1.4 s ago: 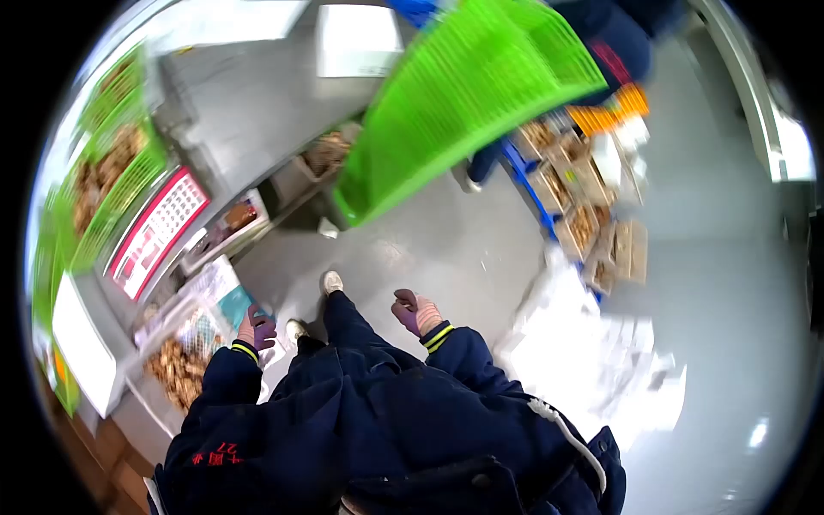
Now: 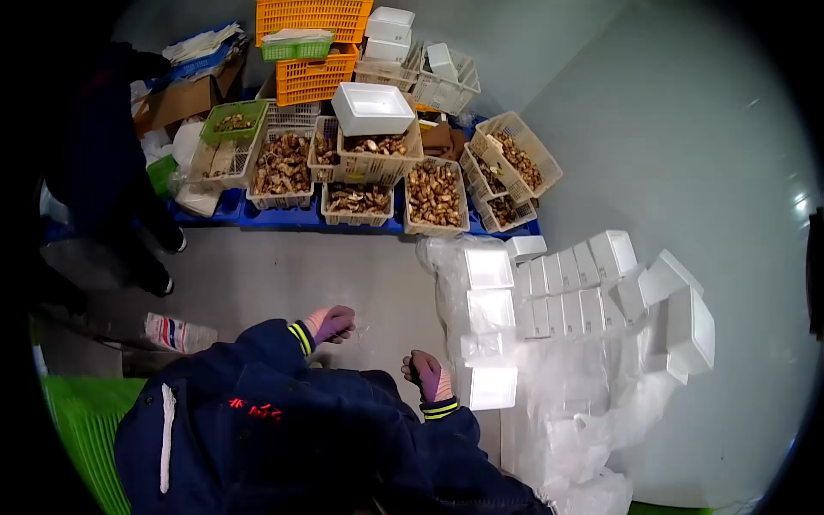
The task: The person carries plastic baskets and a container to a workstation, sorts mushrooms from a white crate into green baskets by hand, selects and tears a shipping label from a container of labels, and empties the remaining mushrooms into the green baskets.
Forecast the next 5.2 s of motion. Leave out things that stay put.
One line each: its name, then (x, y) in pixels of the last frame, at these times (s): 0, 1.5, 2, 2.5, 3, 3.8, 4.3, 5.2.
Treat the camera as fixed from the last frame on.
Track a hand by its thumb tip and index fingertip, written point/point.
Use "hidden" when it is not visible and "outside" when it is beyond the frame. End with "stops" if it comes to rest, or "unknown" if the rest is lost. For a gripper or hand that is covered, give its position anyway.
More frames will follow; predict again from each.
white foam box: (390, 26) (390, 26) (389, 24) (394, 34) (252, 136) outside (125, 509) hidden
left hand: (353, 319)/(355, 320) (296, 219)/(296, 220) (313, 226)/(311, 225) (338, 271)/(340, 272) (345, 362)/(345, 360) (361, 505)/(362, 505) outside outside
right hand: (417, 357)/(411, 353) (403, 31)/(410, 20) (397, 35)/(399, 31) (395, 29)/(396, 24) (278, 120)/(261, 109) outside unknown

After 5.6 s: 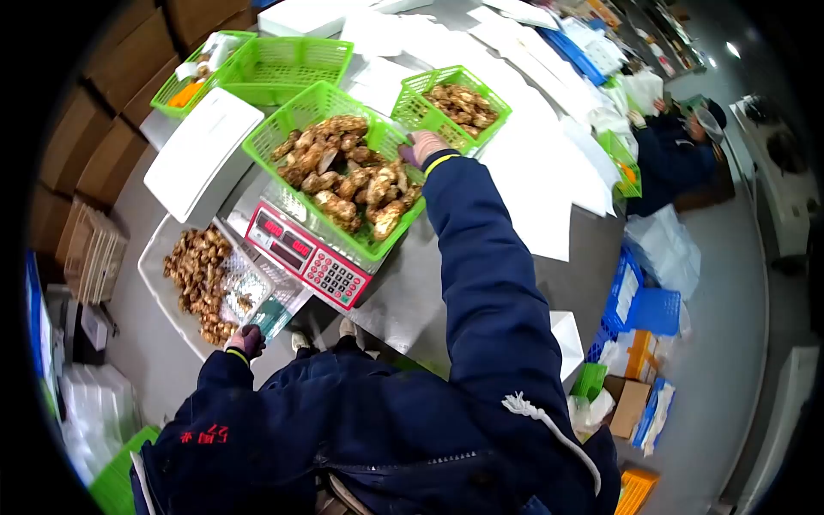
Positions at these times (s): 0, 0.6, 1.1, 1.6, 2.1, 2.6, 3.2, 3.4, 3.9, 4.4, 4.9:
green basket of mushrooms: (340, 171) (511, 196) (516, 179) (516, 192) stops
green plastic basket: (578, 503) (578, 503) (578, 503) (578, 503) (578, 503) (562, 508) outside (556, 482) (348, 206) (340, 180) (340, 180)
left hand: (256, 331)/(259, 331) (250, 323)/(249, 323) (243, 349)/(244, 348) (298, 320)/(301, 317) (548, 470)/(557, 453) (591, 475)/(594, 471) (636, 503)/(643, 486) (490, 503)/(496, 472) (151, 288)/(149, 274) (187, 345)/(185, 336) (212, 346)/(212, 340)
right hand: (398, 149)/(410, 142) (545, 262)/(547, 254) (541, 211)/(542, 217) (527, 293)/(532, 284) outside outside outside outside/(523, 506) (327, 263)/(320, 251) (250, 287)/(245, 287) (239, 299)/(242, 303)

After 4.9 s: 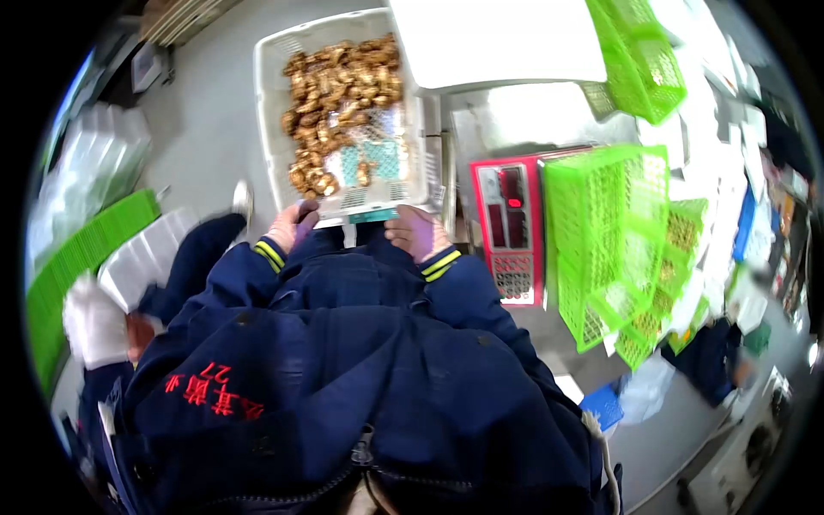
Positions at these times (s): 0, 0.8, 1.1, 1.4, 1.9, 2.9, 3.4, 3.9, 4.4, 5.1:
handful of brown mushrooms: hidden (365, 99) (365, 99) (365, 99) (365, 99) (363, 103) (350, 109) (396, 104) (624, 250) (605, 231)
left hand: (315, 217)/(317, 208) (316, 185)/(316, 182) (308, 184)/(308, 179) (315, 165)/(310, 165) (330, 138)/(335, 136) (334, 71)/(348, 80) (333, 127)/(339, 98) (364, 108)/(379, 82) (658, 269)/(651, 241) (319, 216)/(325, 209)
right hand: (406, 209)/(399, 208) (353, 165)/(366, 157) (338, 135)/(337, 119) (340, 134)/(339, 122) (360, 83)/(384, 72) (347, 88)/(369, 71) (337, 110)/(354, 87) (372, 141)/(420, 78) (645, 267)/(670, 267) (382, 189)/(390, 173)

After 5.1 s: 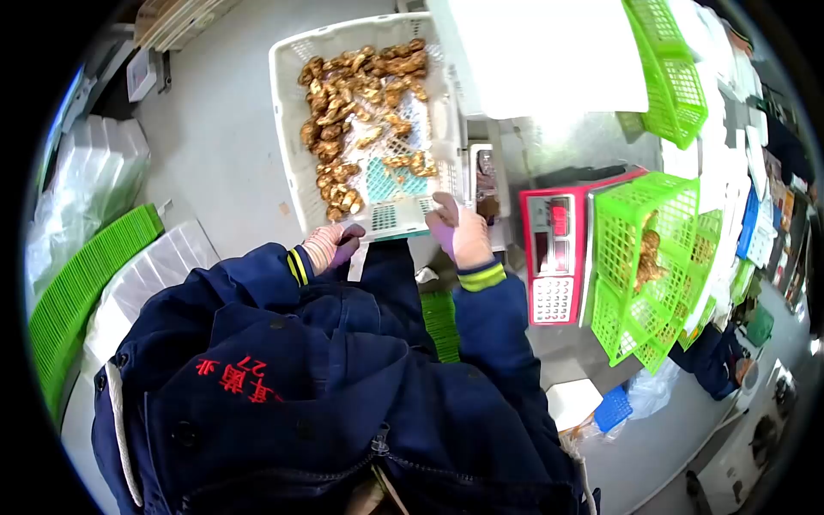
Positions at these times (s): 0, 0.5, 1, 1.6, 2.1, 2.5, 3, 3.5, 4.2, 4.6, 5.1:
handful of brown mushrooms: (373, 113) (373, 113) (373, 113) (375, 106) (374, 105) (366, 108) (468, 171) (665, 289) hidden hidden hidden
handful of brown mushrooms: hidden hidden hidden hidden hidden hidden hidden hidden (323, 132) (338, 138) (343, 138)
left hand: (357, 244)/(363, 236) (345, 174)/(353, 162) (346, 162)/(357, 149) (365, 131)/(352, 108) (370, 99)/(346, 91) (364, 97)/(346, 89) (482, 218)/(456, 131) (678, 288)/(707, 272) (338, 185)/(330, 160) (340, 108)/(319, 107) (346, 102)/(323, 93)
right hand: (431, 218)/(437, 200) (410, 163)/(415, 149) (391, 158)/(400, 141) (385, 104)/(408, 90) (373, 102)/(384, 81) (362, 114)/(378, 86) (466, 238)/(535, 188) (654, 310)/(693, 307) (363, 165)/(364, 145) (347, 141)/(366, 130) (358, 133)/(352, 133)

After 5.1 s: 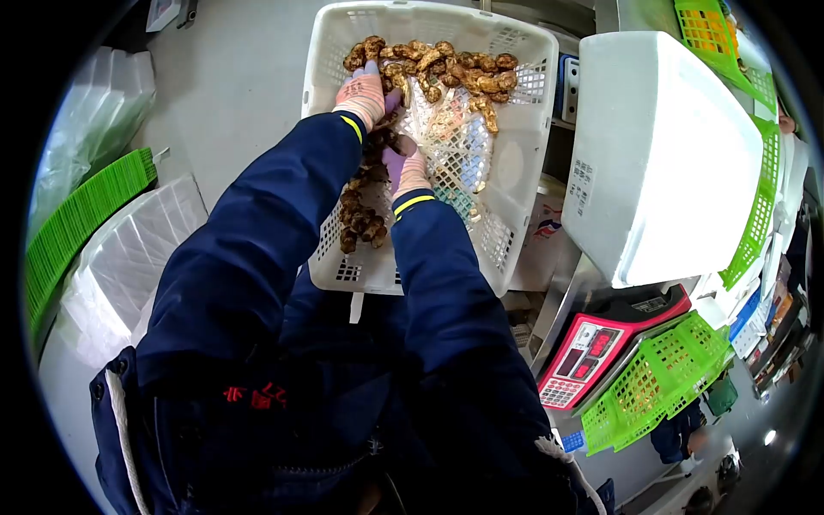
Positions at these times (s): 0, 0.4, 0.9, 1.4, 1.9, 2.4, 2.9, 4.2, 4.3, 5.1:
handful of brown mushrooms: (380, 136) (380, 141) (381, 158) (425, 193) (648, 479) (644, 433) hidden hidden hidden hidden
small handful of brown mushrooms: hidden hidden hidden hidden hidden hidden (371, 262) (368, 225) (370, 222) (629, 430)
left hand: (398, 91)/(371, 68) (402, 103)/(374, 68) (401, 138)/(379, 107) (438, 221)/(426, 181) (628, 494)/(656, 495) (587, 379)/(605, 367) (320, 264)/(296, 232) (358, 225)/(356, 210) (356, 219)/(356, 208) (640, 463)/(670, 435)
right hand: (399, 133)/(391, 128) (385, 147)/(393, 131) (376, 159)/(380, 142) (389, 238)/(438, 196) (624, 496)/(650, 483) (562, 442)/(572, 435) (426, 336)/(430, 328) (391, 241)/(400, 234) (393, 254)/(407, 248) (617, 477)/(626, 487)

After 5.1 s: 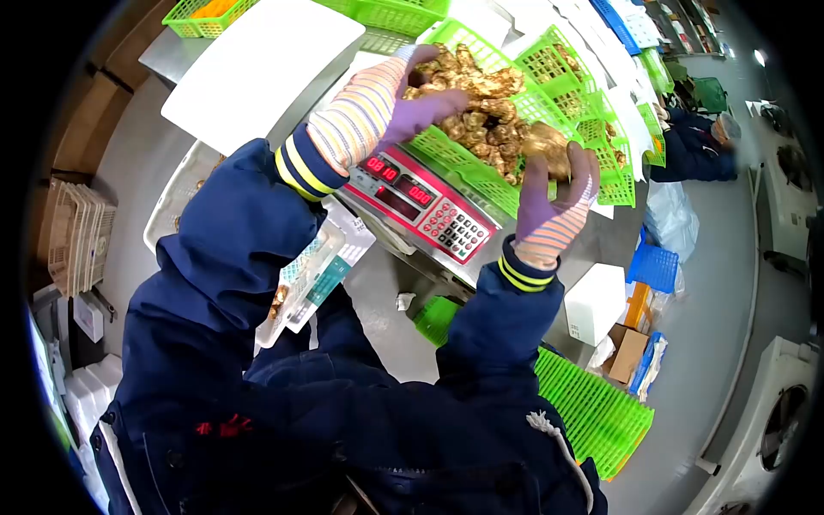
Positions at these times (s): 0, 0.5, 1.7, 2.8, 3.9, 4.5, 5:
white plastic crate: (245, 238) (245, 238) (241, 259) (228, 256) (227, 256) (220, 261) (240, 274)
small handful of brown mushrooms: (541, 148) (512, 150) hidden hidden hidden hidden hidden
left hand: (447, 103)/(431, 60) (208, 265)/(182, 261) (218, 335)/(219, 326) (214, 328)/(212, 320) (234, 309)/(237, 302) (223, 311)/(229, 315) (172, 308)/(177, 304)
right hand: (543, 165)/(573, 154) (320, 295)/(319, 286) (272, 323)/(275, 307) (279, 312)/(279, 303) (283, 341)/(284, 329) (283, 347)/(284, 336) (308, 360)/(304, 349)

